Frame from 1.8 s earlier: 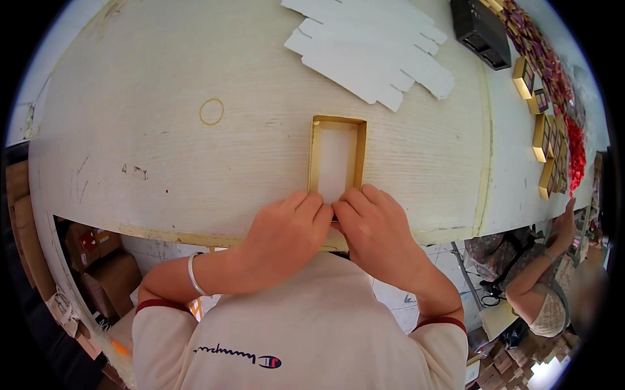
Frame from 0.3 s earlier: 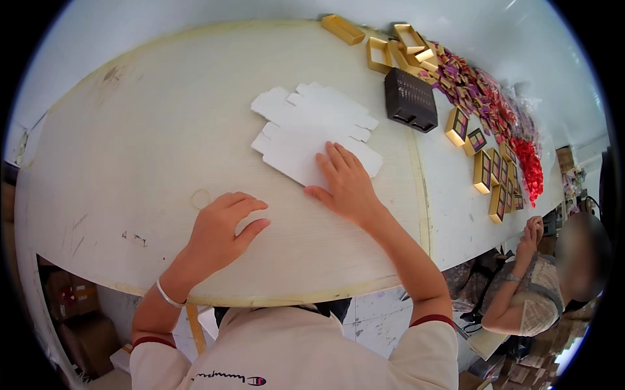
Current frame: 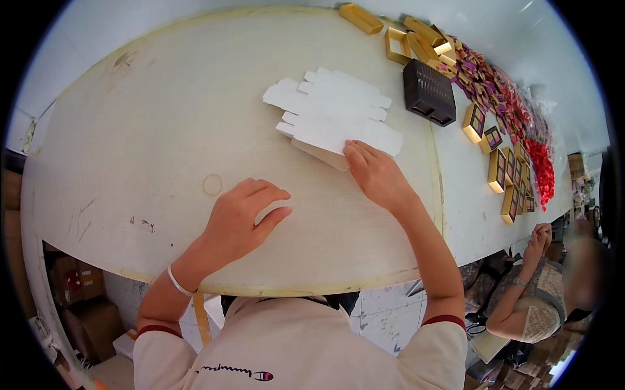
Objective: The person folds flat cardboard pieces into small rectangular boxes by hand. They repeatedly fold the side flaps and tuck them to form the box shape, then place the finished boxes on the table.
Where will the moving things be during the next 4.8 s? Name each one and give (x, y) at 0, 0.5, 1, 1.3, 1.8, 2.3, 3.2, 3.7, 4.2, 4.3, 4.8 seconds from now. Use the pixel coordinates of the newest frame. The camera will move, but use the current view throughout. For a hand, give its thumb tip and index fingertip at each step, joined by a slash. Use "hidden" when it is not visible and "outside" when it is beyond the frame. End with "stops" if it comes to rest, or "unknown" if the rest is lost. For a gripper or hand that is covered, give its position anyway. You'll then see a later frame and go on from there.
white and gold folding cardboard box: (334, 114) (332, 133) (316, 217) (312, 230) (313, 233) (314, 228) (302, 252) (302, 245) (304, 241) (303, 240) (322, 237)
left hand: (281, 210)/(283, 198) (304, 173)/(310, 151) (291, 270)/(301, 267) (286, 276)/(297, 260) (302, 278)/(301, 260) (300, 261)/(298, 252) (277, 239)/(299, 223) (292, 285)/(291, 268) (285, 265)/(287, 254) (280, 265)/(287, 256) (289, 250)/(304, 243)
right hand: (349, 162)/(348, 150) (352, 173)/(353, 166) (354, 275)/(351, 269) (343, 265)/(339, 256) (330, 274)/(329, 260) (331, 256)/(327, 250) (324, 294)/(318, 289) (318, 265)/(314, 256) (325, 262)/(318, 252) (322, 257)/(315, 250) (345, 255)/(334, 248)

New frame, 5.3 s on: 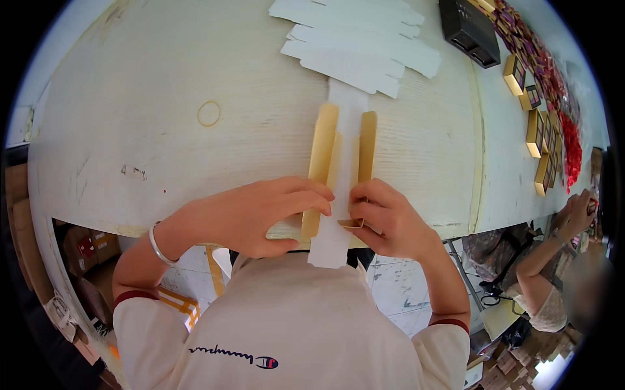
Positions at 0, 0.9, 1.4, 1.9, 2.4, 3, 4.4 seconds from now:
white and gold folding cardboard box: (342, 171) (338, 167) (333, 164) (336, 161) (335, 161) (347, 169) (334, 154)
left hand: (298, 229)/(317, 217) (323, 221)/(318, 220) (322, 240)/(320, 216) (322, 223)/(329, 203) (309, 224)/(313, 219) (300, 231)/(306, 220) (302, 222)/(318, 204)
right hand: (354, 227)/(357, 217) (352, 237)/(343, 226) (344, 227)/(341, 219) (339, 220)/(338, 205) (346, 230)/(340, 223) (337, 240)/(327, 223) (354, 212)/(348, 203)

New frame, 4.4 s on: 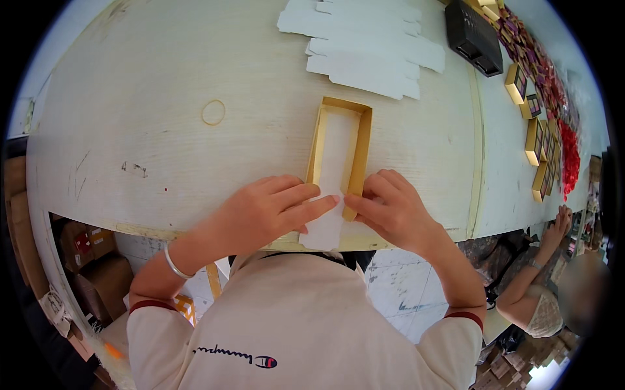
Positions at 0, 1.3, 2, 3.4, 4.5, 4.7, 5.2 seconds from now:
white and gold folding cardboard box: (338, 156) (345, 152) (346, 175) (346, 170) hidden hidden hidden
white and gold folding cardboard box: (363, 37) (363, 37) (363, 37) (363, 37) (369, 29) (379, 36) (338, 179)
left hand: (304, 223)/(321, 205) (326, 202)/(325, 199) (328, 241)/(344, 211) (303, 224)/(309, 220) (298, 211)/(303, 206) (292, 222)/(303, 218) (315, 239)/(319, 228)
right hand: (356, 213)/(350, 205) (336, 249)/(330, 232) (350, 230)/(349, 219) (343, 232)/(332, 222) (385, 83)/(379, 67) (422, 100)/(422, 79) (339, 245)/(349, 233)

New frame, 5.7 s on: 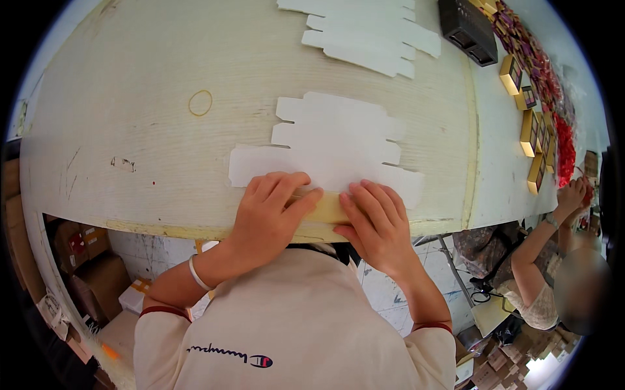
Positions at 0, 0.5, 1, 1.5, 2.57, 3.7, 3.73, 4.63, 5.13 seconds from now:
white and gold folding cardboard box: (329, 168) (328, 169) (329, 168) (333, 166) (338, 161) (330, 171) (331, 170) (341, 164) (347, 171)
left hand: (309, 210)/(315, 192) (307, 227)/(317, 197) (310, 217)/(317, 197) (308, 199)/(306, 194) (321, 222)/(312, 205) (315, 202)/(310, 192) (314, 198)/(312, 188) (304, 176)/(311, 173) (303, 233)/(314, 205)
right hand: (341, 223)/(345, 196) (338, 223)/(345, 199) (340, 216)/(345, 200) (356, 208)/(353, 201) (335, 217)/(348, 205) (356, 208)/(350, 197) (356, 205)/(350, 194) (339, 210)/(338, 202) (350, 233)/(350, 221)

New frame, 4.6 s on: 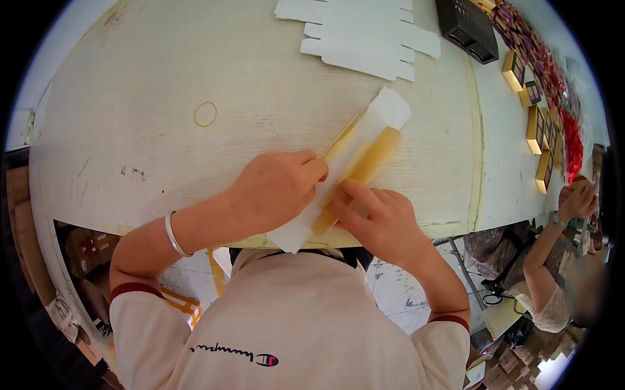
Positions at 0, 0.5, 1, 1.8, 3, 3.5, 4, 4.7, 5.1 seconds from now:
white and gold folding cardboard box: (344, 170) (348, 176) (344, 166) (337, 161) (350, 162) (347, 159) (357, 173) (348, 192) (349, 198)
left hand: (308, 182)/(315, 179) (309, 239)/(319, 210) (334, 220)/(334, 217) (332, 229)/(346, 201) (319, 216)/(330, 212) (325, 222)/(332, 217) (286, 196)/(301, 190) (317, 235)/(334, 216) (321, 246)/(322, 234)
right hand: (344, 215)/(343, 207) (356, 237)/(355, 225) (346, 226)/(347, 212) (351, 224)/(354, 222) (355, 224)/(351, 220) (345, 220)/(344, 215) (396, 196)/(392, 175) (380, 233)/(358, 211) (362, 247)/(369, 230)

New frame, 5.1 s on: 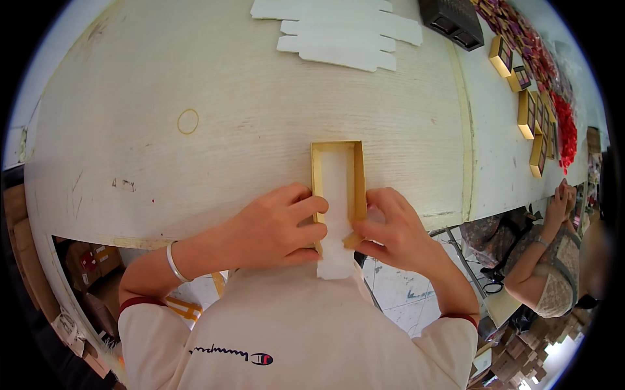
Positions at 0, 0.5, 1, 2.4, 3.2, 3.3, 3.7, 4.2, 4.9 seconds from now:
white and gold folding cardboard box: (337, 195) (333, 153) (333, 152) (334, 149) (344, 142) (343, 140) (345, 142) (428, 73) hidden
left hand: (312, 245)/(310, 233) (327, 203)/(338, 191) (325, 205)/(330, 201) (324, 207)/(333, 179) (314, 197)/(325, 182) (313, 197)/(324, 185) (306, 205)/(320, 196) (292, 212)/(298, 191) (294, 205)/(297, 193)
right hand: (353, 243)/(359, 227) (342, 198)/(349, 188) (361, 237)/(349, 231) (344, 207)/(338, 182) (347, 201)/(340, 183) (344, 198)/(340, 183) (339, 201)/(339, 196) (440, 140)/(440, 125) (374, 67)/(372, 53)

